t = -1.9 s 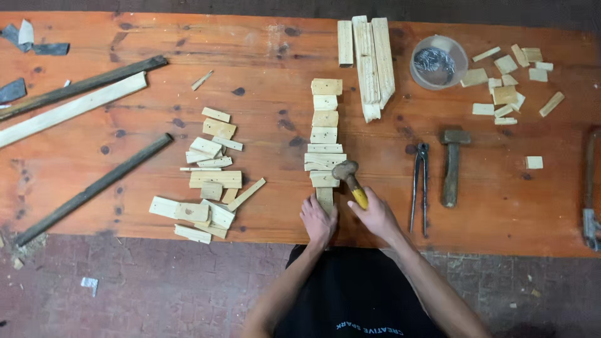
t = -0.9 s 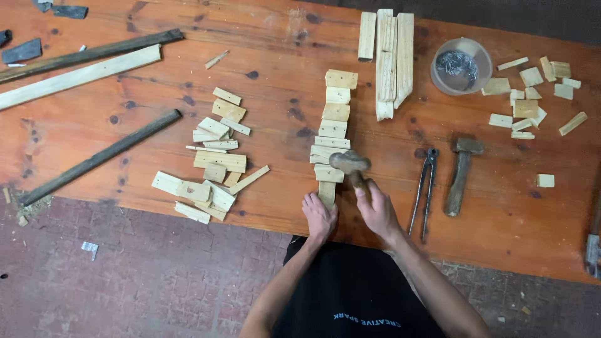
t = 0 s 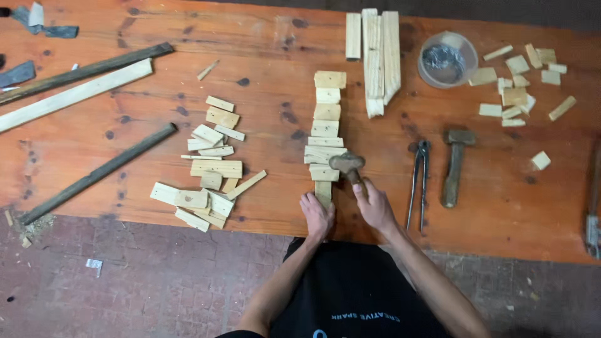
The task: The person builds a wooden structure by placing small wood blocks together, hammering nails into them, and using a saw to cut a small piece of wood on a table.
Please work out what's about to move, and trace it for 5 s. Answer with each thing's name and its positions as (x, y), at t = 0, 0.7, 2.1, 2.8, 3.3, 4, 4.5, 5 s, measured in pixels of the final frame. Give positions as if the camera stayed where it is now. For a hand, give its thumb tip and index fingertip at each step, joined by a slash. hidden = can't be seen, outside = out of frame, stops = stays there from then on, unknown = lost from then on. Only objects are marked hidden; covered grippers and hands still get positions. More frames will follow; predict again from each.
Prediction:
yellow-handled hammer: (353, 176) (375, 177) (381, 178) (381, 185) stops
pale rectangular wood block: (208, 134) (208, 134) (208, 134) (208, 134) (209, 137) (287, 169) (326, 193) (325, 191)
left hand: (332, 206)/(316, 195) (336, 202)/(314, 194) (313, 186)/(306, 183) (185, 149)/(187, 146) (187, 134)/(186, 123) (268, 170)/(270, 164) (311, 192)/(307, 187) (311, 188)/(307, 185)
right hand: (354, 186)/(355, 186) (371, 193)/(379, 185) (370, 185)/(379, 176) (234, 155)/(239, 153) (209, 136)/(219, 135) (295, 174)/(301, 161) (337, 196)/(343, 187) (336, 193)/(343, 183)

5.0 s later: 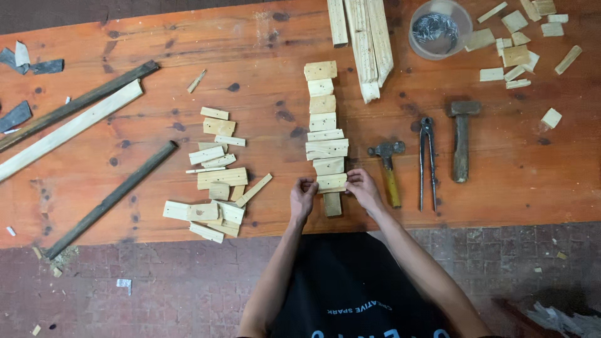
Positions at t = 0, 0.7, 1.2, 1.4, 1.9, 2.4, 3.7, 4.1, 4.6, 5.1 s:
small metal nail: hidden hidden hidden hidden hidden hidden hidden hidden (448, 51) (454, 69)
left hand: (317, 183)/(313, 180) (315, 183)/(312, 180) (333, 154)/(334, 152) (364, 133)/(363, 131) (417, 70)/(414, 73) (418, 64)/(415, 69) (419, 75)/(419, 78) (418, 61)/(420, 65) (448, 47)/(447, 46) (451, 73)/(450, 68)
right hand: (344, 184)/(349, 173) (343, 182)/(349, 173) (371, 158)/(373, 154) (395, 134)/(397, 132) (444, 57)/(447, 55) (426, 42)/(427, 37) (419, 30)/(418, 33) (436, 15)/(434, 13) (454, 56)/(458, 41) (462, 71)/(465, 51)

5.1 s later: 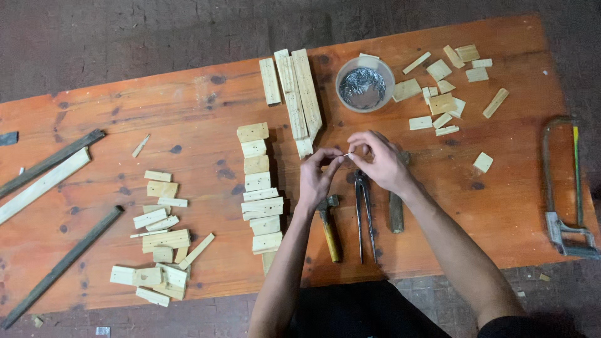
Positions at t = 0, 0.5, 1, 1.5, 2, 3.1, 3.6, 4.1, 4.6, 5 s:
yellow-handled hammer: (328, 225) (328, 225) (328, 225) (328, 225) (328, 225) (328, 225) (324, 225) (329, 230) (281, 255) (279, 257)
small metal nail: (345, 155) (311, 192) (258, 237) (247, 257) (254, 253) (256, 251) hidden hidden hidden hidden
left hand: (343, 158)/(342, 153) (315, 196)/(314, 193) (261, 241)/(260, 236) (247, 260)/(245, 256) (255, 256)/(252, 254) (255, 253)/(255, 251) (257, 253)/(257, 252) stops
right hand: (353, 157)/(349, 141) (314, 193)/(310, 185) (262, 239)/(261, 236) (279, 253)/(280, 248) (295, 247)/(298, 245) (276, 249)/(279, 247) (311, 236)/(330, 232) (312, 242)/(332, 239) (283, 266)/(285, 281) (279, 267)/(281, 284)

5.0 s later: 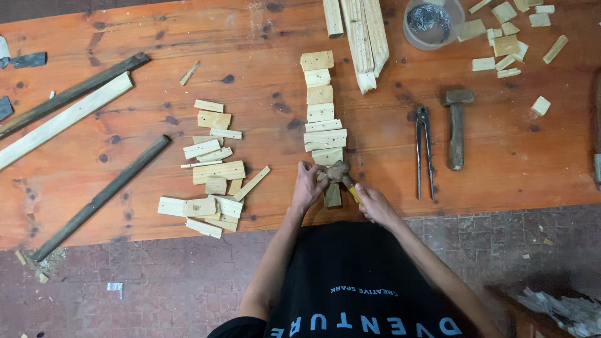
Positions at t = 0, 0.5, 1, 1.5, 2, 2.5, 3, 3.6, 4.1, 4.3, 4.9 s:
left hand: (328, 179)/(325, 172) (329, 182)/(324, 169) (333, 182)/(326, 170) (347, 190)/(314, 179) (346, 182)/(313, 177) (347, 182)/(314, 173) stops
right hand: (358, 184)/(357, 203) (355, 187)/(354, 206) (361, 183)/(355, 201) (357, 186)/(364, 190) (359, 186)/(365, 191) (358, 188)/(366, 197) (353, 188)/(360, 193) (352, 184)/(359, 181) (352, 190)/(360, 185) (354, 187)/(360, 188) (350, 189)/(356, 183)

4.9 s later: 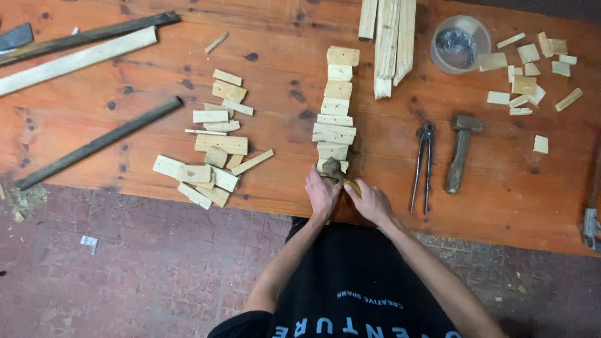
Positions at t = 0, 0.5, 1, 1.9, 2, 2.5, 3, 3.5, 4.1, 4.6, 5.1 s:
yellow-handled hammer: (343, 179) (387, 166) (388, 169) (390, 174) stops
small squarish wood block: (216, 157) (216, 157) (216, 157) (216, 157) (216, 157) (211, 156) (220, 144) (278, 152) (329, 182) (326, 189) (327, 187)
left hand: (343, 183)/(315, 164) (330, 171)/(315, 165) (329, 170)/(318, 157) (269, 161)/(263, 148) (243, 158)/(240, 147) (188, 152)/(188, 143) (192, 141)/(196, 133) (259, 149)/(265, 141) (321, 186)/(316, 186) (320, 192)/(314, 194) (321, 190)/(315, 191)
right hand: (346, 188)/(353, 185) (385, 183)/(393, 179) (386, 182)/(396, 176) (287, 171)/(289, 168) (263, 170)/(266, 166) (211, 156)/(213, 153) (223, 151)/(225, 139) (282, 163)/(284, 145) (339, 184)/(343, 178) (337, 192)/(340, 186) (338, 190)/(341, 185)

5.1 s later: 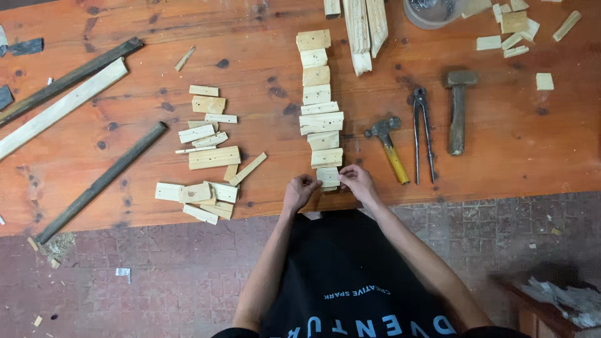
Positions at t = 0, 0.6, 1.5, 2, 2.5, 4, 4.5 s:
yellow-handled hammer: (390, 147) (390, 147) (390, 147) (390, 147) (390, 147) (388, 140) (371, 165)
left hand: (321, 181)/(316, 183) (317, 151)/(319, 152) (415, 42)/(414, 46) (419, 19)/(419, 24) (416, 27)/(417, 32) (323, 171)/(327, 170) (330, 176)/(331, 174)
right hand: (338, 177)/(340, 172) (345, 148)/(345, 148) (433, 28)/(435, 29) (418, 7)/(417, 1) (419, 3)/(419, 5) (386, 150)/(394, 141) (375, 165)/(373, 170)

